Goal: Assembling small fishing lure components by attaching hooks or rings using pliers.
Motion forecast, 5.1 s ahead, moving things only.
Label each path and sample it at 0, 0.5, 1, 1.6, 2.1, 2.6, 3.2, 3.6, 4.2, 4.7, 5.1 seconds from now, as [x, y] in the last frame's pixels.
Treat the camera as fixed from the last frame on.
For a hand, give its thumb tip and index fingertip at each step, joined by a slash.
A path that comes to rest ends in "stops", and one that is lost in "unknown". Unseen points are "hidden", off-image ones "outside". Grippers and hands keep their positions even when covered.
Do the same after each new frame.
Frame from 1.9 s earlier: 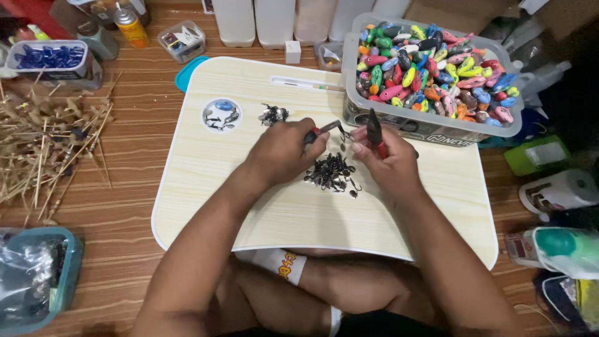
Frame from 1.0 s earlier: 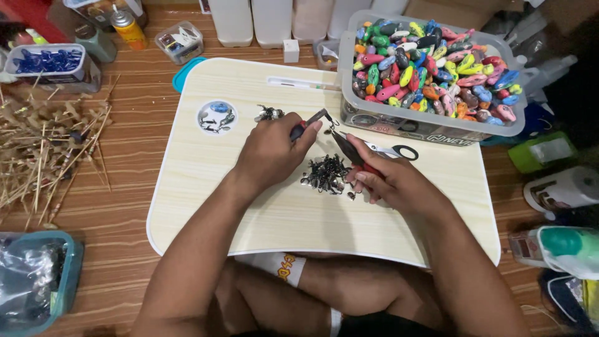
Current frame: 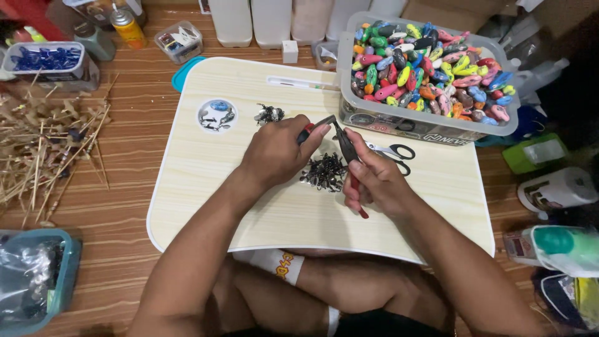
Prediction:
pliers with dark blue and red handles: [310, 129] [300, 124] [303, 136] [305, 141] [302, 136] [300, 133] [310, 135] [315, 132] [316, 132] [320, 139] [267, 98]
red-handled long-nose pliers: [350, 155] [355, 167] [370, 150] [365, 157] [366, 154] [370, 147] [368, 132] [384, 128] [388, 118] [383, 122] [380, 126]
black fishing hook with spinner blade: [337, 129] [325, 127] [328, 143] [329, 148] [326, 143] [326, 139] [338, 134] [354, 138] [351, 139] [345, 141] hidden
left hand: [324, 129]/[306, 138] [312, 125]/[292, 132] [316, 138]/[298, 142] [317, 142]/[299, 149] [314, 140]/[294, 144] [315, 134]/[296, 145] [325, 132]/[305, 150] [329, 138]/[320, 140] [334, 140]/[333, 139] [338, 149]/[337, 142] [276, 106]/[272, 97]
right hand: [356, 164]/[346, 130] [357, 192]/[346, 171] [384, 162]/[363, 140] [377, 167]/[362, 154] [372, 162]/[356, 145] [367, 157]/[358, 141] [345, 135]/[346, 135] [360, 132]/[358, 136] [365, 126]/[364, 133] [360, 132]/[357, 138] [361, 135]/[360, 126]

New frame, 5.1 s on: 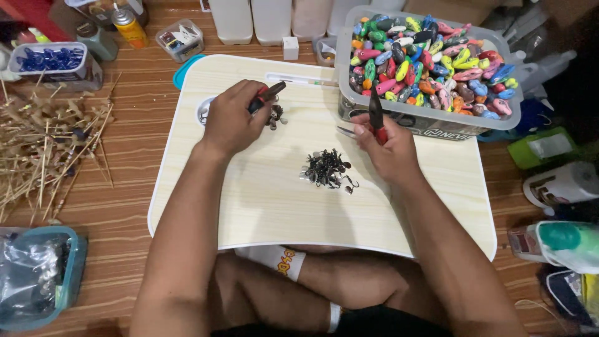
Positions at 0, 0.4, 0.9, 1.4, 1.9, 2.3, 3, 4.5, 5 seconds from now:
pliers with dark blue and red handles: [264, 96] [266, 100] [286, 110] [315, 135] [315, 130] [315, 121] [321, 138] [294, 114] [298, 119]
red-handled long-nose pliers: [377, 123] [373, 140] [361, 164] [358, 162] [364, 153] [382, 149] [378, 146] [345, 150] [341, 146]
black fishing hook with spinner blade: [351, 184] [351, 184] [351, 184] [344, 168] [336, 150] [353, 135] [349, 134] [321, 113] [323, 115]
left hand: [273, 104]/[269, 95] [273, 108]/[267, 101] [296, 122]/[292, 118] [332, 146]/[332, 145] [331, 140]/[332, 142] [313, 124]/[321, 137] [326, 143]/[325, 154] [299, 115]/[288, 126] [304, 120]/[293, 130]
right hand: [358, 132]/[358, 123] [364, 154]/[370, 156] [362, 183]/[368, 178] [340, 162]/[346, 154] [339, 157]/[343, 153] [357, 141]/[361, 143] [352, 143]/[358, 149] [350, 165]/[337, 125] [342, 160]/[331, 119]

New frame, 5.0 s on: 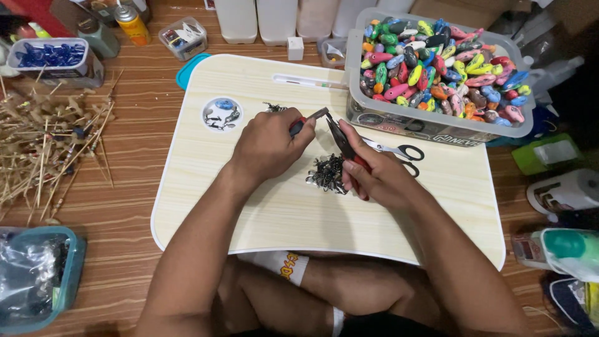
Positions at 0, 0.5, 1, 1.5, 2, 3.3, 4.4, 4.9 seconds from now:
pliers with dark blue and red handles: [304, 122] [306, 120] [304, 120] [294, 118] [295, 121] [298, 119] [315, 134] [315, 134]
red-handled long-nose pliers: [347, 150] [347, 147] [343, 150] [348, 156] [345, 155] [361, 151] [364, 153] [366, 150]
black fishing hook with spinner blade: [330, 119] [332, 119] [331, 120] [322, 122] [323, 126] [329, 121] [338, 138] [339, 137]
left hand: [311, 123]/[299, 132] [320, 118]/[303, 131] [318, 117]/[301, 129] [307, 119]/[288, 127] [312, 120]/[292, 129] [312, 116]/[296, 136] [327, 136]/[311, 152] [330, 137]/[309, 151]
right hand: [347, 164]/[337, 122] [350, 155]/[342, 118] [342, 163]/[339, 119] [352, 171]/[340, 127] [349, 170]/[337, 129] [381, 181]/[351, 144] [339, 149]/[343, 143] [340, 146]/[344, 142]

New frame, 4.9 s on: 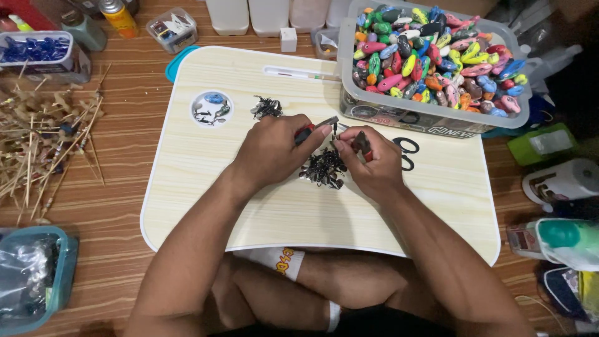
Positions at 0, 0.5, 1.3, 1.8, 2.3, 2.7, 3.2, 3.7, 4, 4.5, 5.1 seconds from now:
pliers with dark blue and red handles: [311, 129] [313, 124] [316, 126] [322, 131] [316, 121] [314, 119] [288, 106] [268, 95] [299, 118] [308, 151] [308, 129]
red-handled long-nose pliers: [362, 145] [389, 124] [396, 113] [394, 133] [377, 155] [375, 149] [377, 135] [379, 133] [378, 133] [373, 140] [325, 191]
black fishing hook with spinner blade: [335, 132] [346, 126] [351, 130] [345, 138] [338, 144] [333, 141] [307, 122] hidden hidden hidden hidden
left hand: [326, 132]/[305, 147] [322, 130]/[315, 120] [326, 134]/[329, 127] [337, 141]/[335, 146] [334, 131]/[334, 134] [328, 131]/[330, 132] [306, 112]/[305, 112] [275, 104]/[269, 93] [306, 130]/[305, 124] [306, 178]/[305, 166] [318, 147]/[313, 146]
right hand: [336, 141]/[341, 137] [358, 131]/[357, 131] [372, 123]/[367, 128] [353, 140]/[353, 140] [342, 150]/[346, 148] [340, 150]/[346, 146] [348, 142]/[352, 133] [357, 136]/[360, 128] [356, 140]/[359, 135] [352, 147]/[355, 143] [339, 192]/[323, 181]

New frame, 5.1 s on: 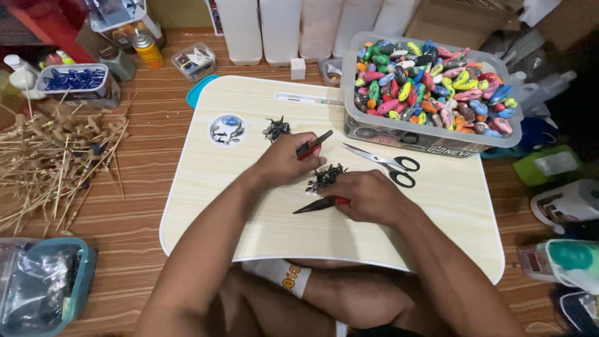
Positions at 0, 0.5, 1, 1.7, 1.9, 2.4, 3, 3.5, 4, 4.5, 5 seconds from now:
pliers with dark blue and red handles: [313, 145] [309, 141] [321, 153] [321, 148] [322, 149] [315, 139] [315, 141] [312, 140] [310, 139] [305, 135] [318, 150]
red-handled long-nose pliers: [328, 202] [357, 174] [383, 140] [371, 146] [374, 143] [370, 142] [367, 147] [382, 142] [368, 147] [370, 146] [377, 147]
tangled bunch of black hooks with blades: [328, 178] [337, 176] [341, 172] stops
left hand: [321, 161]/[316, 160] [321, 157]/[314, 155] [337, 180]/[329, 168] [334, 162]/[331, 157] [334, 164]/[331, 157] [333, 157]/[326, 149] [330, 157]/[325, 151] [327, 156]/[321, 149] [330, 151]/[324, 147] [328, 145]/[318, 143] [335, 160]/[329, 154]
right hand: [341, 204]/[326, 193] [347, 185]/[349, 179] [359, 163]/[360, 154] [354, 170]/[355, 152] [354, 167]/[356, 149] [353, 170]/[356, 149] [350, 167]/[353, 150] [360, 157]/[362, 142] [348, 165]/[351, 155] [350, 169]/[354, 157] [353, 163]/[358, 154]

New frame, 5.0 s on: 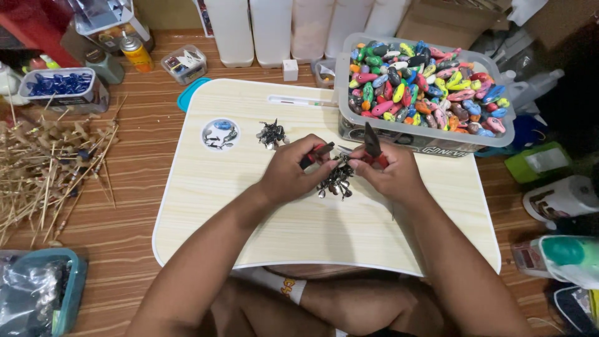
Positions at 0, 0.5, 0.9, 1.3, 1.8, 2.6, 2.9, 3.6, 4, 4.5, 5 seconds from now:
pliers with dark blue and red handles: [315, 155] [321, 156] [319, 155] [313, 150] [314, 151] [317, 152] [315, 151] [322, 157] [326, 164] [320, 156] [312, 146]
red-handled long-nose pliers: [374, 151] [393, 147] [382, 153] [384, 159] [371, 169] [380, 167] [378, 165] [392, 156] stops
left hand: [333, 165]/[327, 159] [339, 168]/[335, 154] [338, 171]/[336, 153] [335, 169]/[331, 149] [336, 167]/[332, 151] [336, 172]/[333, 152] [334, 165]/[332, 148] [336, 173]/[337, 159] [340, 182]/[342, 159] [336, 177]/[332, 152] [333, 160]/[332, 148]

